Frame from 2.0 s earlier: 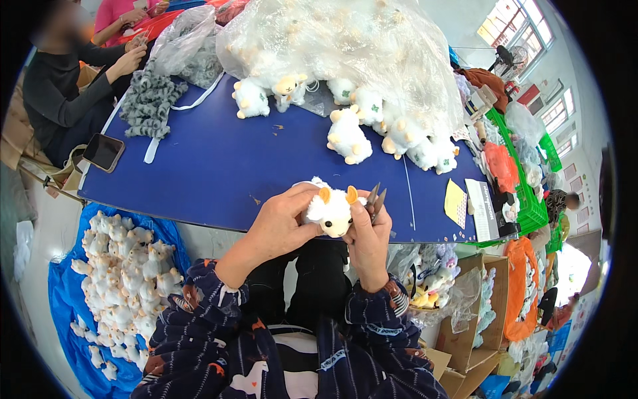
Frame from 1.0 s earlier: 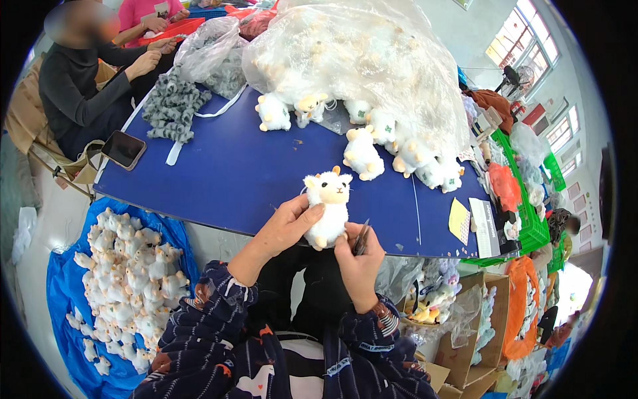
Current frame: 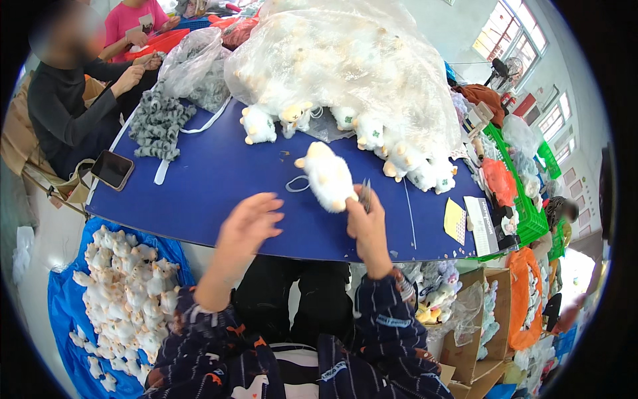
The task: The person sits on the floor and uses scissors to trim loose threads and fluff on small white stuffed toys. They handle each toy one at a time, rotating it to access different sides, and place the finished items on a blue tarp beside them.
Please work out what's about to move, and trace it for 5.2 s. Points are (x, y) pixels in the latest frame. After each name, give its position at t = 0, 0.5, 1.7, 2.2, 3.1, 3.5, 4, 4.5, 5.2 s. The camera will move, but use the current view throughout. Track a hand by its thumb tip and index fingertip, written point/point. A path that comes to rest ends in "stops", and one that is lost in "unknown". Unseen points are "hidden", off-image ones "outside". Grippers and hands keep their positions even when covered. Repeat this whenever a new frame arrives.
white plush sheep with orange horns: (328, 177) (317, 225) (320, 227) (318, 228) (321, 228) (318, 226) (321, 230) (324, 226) (326, 232)
dark metal thread snips: (366, 197) (359, 248) (357, 224) (361, 233) (364, 236) (355, 238) (347, 244) (352, 266) (356, 267)
left hand: (269, 217)/(271, 194) (315, 239)/(314, 215) (323, 237)/(319, 217) (318, 237)/(316, 216) (320, 240)/(320, 214) (320, 245)/(319, 222) (314, 239)/(313, 228) (314, 242)/(307, 228) (319, 256)/(309, 239)
right hand: (348, 200)/(347, 195) (338, 244)/(345, 230) (336, 231)/(335, 230) (336, 235)/(338, 229) (341, 238)/(341, 234) (334, 236)/(339, 224) (328, 239)/(337, 232) (334, 254)/(343, 248) (338, 257)/(346, 253)

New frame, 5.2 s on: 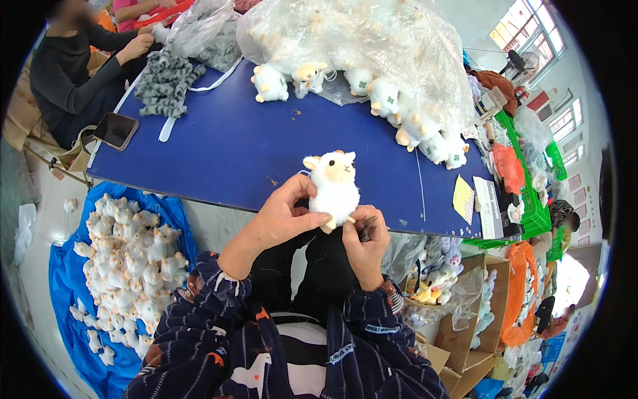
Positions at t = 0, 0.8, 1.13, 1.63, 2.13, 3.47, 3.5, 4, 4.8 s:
white plush sheep with orange horns: (334, 190) (337, 215) (336, 223) (326, 196) (327, 193) (333, 189) (334, 189) (328, 181) (320, 194)
dark metal thread snips: (363, 231) (390, 213) (385, 205) (364, 225) (391, 230) (361, 228) (361, 228) (385, 219) hidden
left hand: (325, 217)/(315, 199) (331, 233)/(334, 201) (331, 235)/(336, 209) (324, 200)/(328, 181) (323, 213)/(320, 176) (324, 206)/(328, 173) (324, 205)/(328, 173) (327, 194)/(322, 161) (315, 212)/(308, 162)
right hand: (344, 220)/(353, 216) (364, 207)/(362, 200) (369, 202)/(360, 206) (346, 222)/(344, 209) (365, 216)/(370, 207) (348, 213)/(358, 208) (349, 213)/(359, 208) (362, 213)/(353, 215) (336, 214)/(342, 207)

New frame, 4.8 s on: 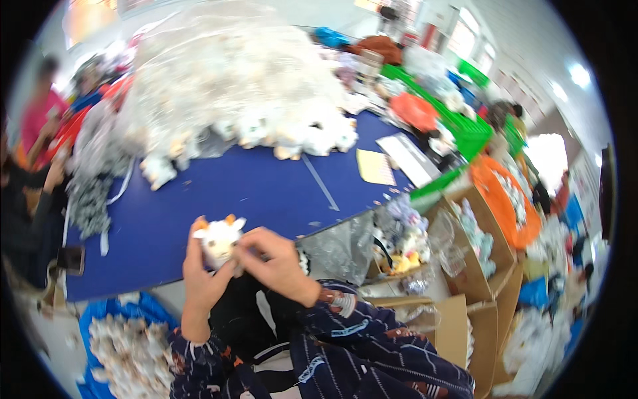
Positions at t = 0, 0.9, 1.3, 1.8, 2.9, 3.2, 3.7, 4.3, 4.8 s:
white plush sheep with orange horns: (220, 242) (240, 224) (241, 228) (250, 295) (266, 341) (268, 344) (263, 342) stops
left hand: (228, 257)/(202, 222) (231, 225)/(222, 203) (236, 226)/(231, 208) (255, 298)/(252, 279) (271, 355)/(275, 339) (273, 358)/(276, 341) (267, 353)/(271, 340) (261, 347)/(266, 337) (262, 344)/(268, 335)
right hand: (238, 252)/(240, 244) (400, 164)/(405, 166) (354, 186)/(344, 183) (271, 297)/(269, 292) (278, 353)/(283, 350) (280, 358)/(279, 355) (276, 355)/(279, 354) (270, 352)/(279, 354) (270, 349)/(270, 355)

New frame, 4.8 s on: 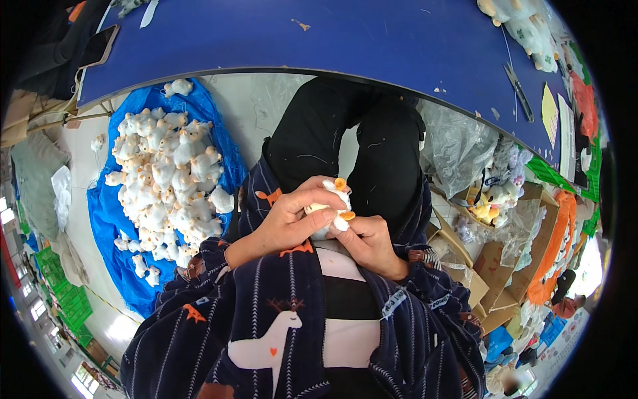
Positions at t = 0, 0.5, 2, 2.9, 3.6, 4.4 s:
white plush sheep with orange horns: (329, 208) (330, 207) (345, 221) (345, 225) (346, 225) (344, 218)
left hand: (329, 216)/(343, 208) (330, 214)/(342, 203) (347, 247)/(364, 223) (346, 252)/(366, 227) (348, 251)/(368, 226) (345, 247)/(364, 220)
right hand: (333, 229)/(327, 233) (337, 221)/(346, 230) (358, 244)/(367, 245) (356, 247)/(369, 245) (357, 247)/(370, 247) (355, 242)/(366, 242)

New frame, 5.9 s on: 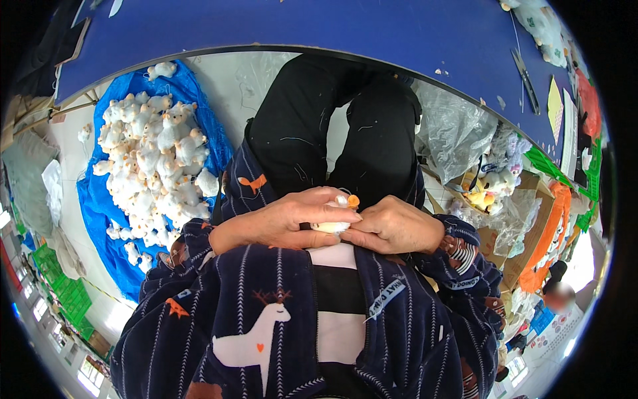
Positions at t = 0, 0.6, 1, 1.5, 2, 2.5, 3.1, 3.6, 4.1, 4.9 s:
white plush sheep with orange horns: (334, 216) (333, 208) (332, 207) (332, 212) (328, 197) (316, 175) (321, 176) (328, 171) (325, 173) (346, 187)
left hand: (332, 245)/(359, 220) (333, 238)/(356, 210) (332, 237)/(355, 211) (331, 240)/(355, 218) (330, 222)/(352, 187) (327, 202)/(319, 138) (327, 198)/(320, 171) (333, 193)/(315, 168) (333, 191)/(313, 164) (331, 185)/(347, 164)
right hand: (347, 240)/(355, 239) (344, 231)/(354, 233) (347, 233)/(364, 233) (346, 235)/(355, 234) (343, 219)/(357, 219) (351, 204)/(358, 193) (343, 204)/(351, 195) (345, 200)/(353, 190) (344, 197)/(353, 190) (393, 189)/(402, 170)

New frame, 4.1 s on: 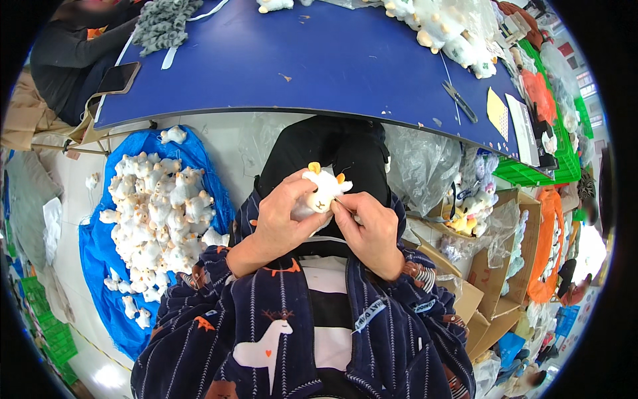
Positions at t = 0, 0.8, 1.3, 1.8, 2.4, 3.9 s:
white plush sheep with orange horns: (320, 193) (335, 198) (324, 72) (341, 79) (338, 84) (360, 95)
left hand: (327, 211)/(312, 183) (325, 198)/(333, 179) (317, 76)/(289, 32) (352, 96)/(313, 46) (340, 114)/(327, 65) (353, 106)/(352, 86)
right hand: (335, 207)/(340, 201) (367, 192)/(371, 179) (515, 125)/(517, 121) (479, 118)/(474, 112) (350, 109)/(367, 73) (385, 62)/(378, 64)

